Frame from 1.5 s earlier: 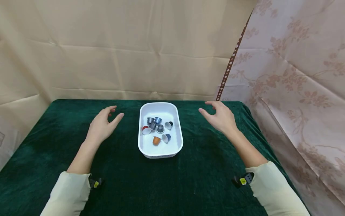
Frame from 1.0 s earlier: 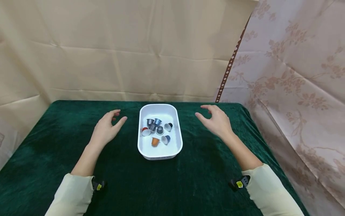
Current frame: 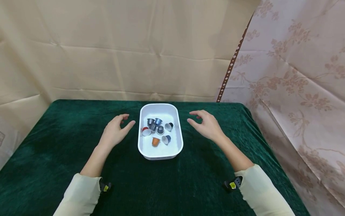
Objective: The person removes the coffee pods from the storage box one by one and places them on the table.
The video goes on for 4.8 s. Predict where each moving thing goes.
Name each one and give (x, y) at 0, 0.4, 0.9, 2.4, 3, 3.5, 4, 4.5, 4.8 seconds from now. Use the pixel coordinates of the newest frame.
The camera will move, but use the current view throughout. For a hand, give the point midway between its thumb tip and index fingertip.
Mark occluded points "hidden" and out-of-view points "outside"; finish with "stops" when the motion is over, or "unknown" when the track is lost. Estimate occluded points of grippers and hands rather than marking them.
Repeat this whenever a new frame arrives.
left hand: (131, 118) (136, 120) (140, 122) (143, 126) stops
right hand: (189, 117) (186, 120) (181, 125) (167, 136) (164, 140) (163, 141) (164, 141) (163, 140) (162, 140)

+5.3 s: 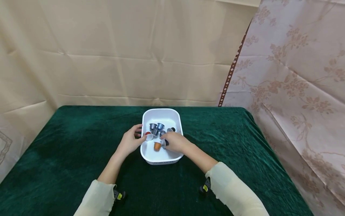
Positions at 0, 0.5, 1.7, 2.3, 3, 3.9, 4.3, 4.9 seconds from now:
dark blue coffee pod: (164, 143) (164, 142) (166, 139) (168, 136) (172, 133) (177, 130) (178, 130) (181, 129)
right hand: (163, 143) (162, 143) (163, 140) (166, 138) (169, 134) (174, 132) (176, 131) (179, 130)

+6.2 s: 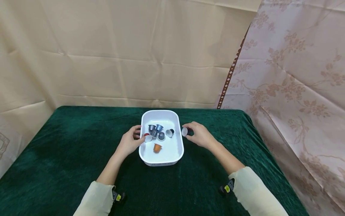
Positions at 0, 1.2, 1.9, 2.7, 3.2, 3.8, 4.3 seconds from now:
dark blue coffee pod: (187, 131) (188, 137) stops
right hand: (185, 132) (186, 137) (187, 137) (187, 138) (187, 138) (188, 138) (190, 136)

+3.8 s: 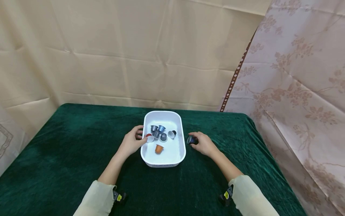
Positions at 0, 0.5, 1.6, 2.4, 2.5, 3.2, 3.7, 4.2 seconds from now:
right hand: (190, 140) (192, 138) (193, 134) (190, 133) (189, 132) (185, 132) (181, 133) (177, 134)

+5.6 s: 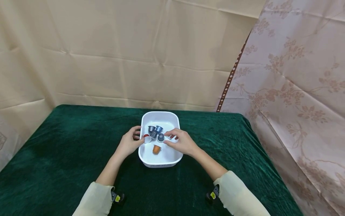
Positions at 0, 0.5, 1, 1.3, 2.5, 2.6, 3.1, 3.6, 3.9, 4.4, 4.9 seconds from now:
right hand: (165, 139) (161, 141) (157, 143) (156, 144) (154, 147) (154, 147) (154, 148) (154, 150) (153, 149) (154, 147) (156, 145)

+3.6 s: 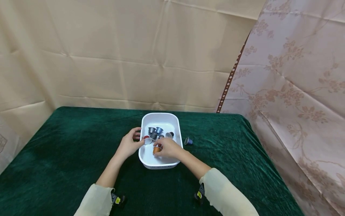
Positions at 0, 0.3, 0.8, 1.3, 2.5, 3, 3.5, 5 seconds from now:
orange coffee pod: (157, 150) (157, 150) (157, 148) (158, 145) (163, 140) (164, 140) (167, 139) (174, 136)
right hand: (154, 151) (154, 151) (155, 149) (156, 147) (162, 142) (163, 142) (165, 141) (172, 137)

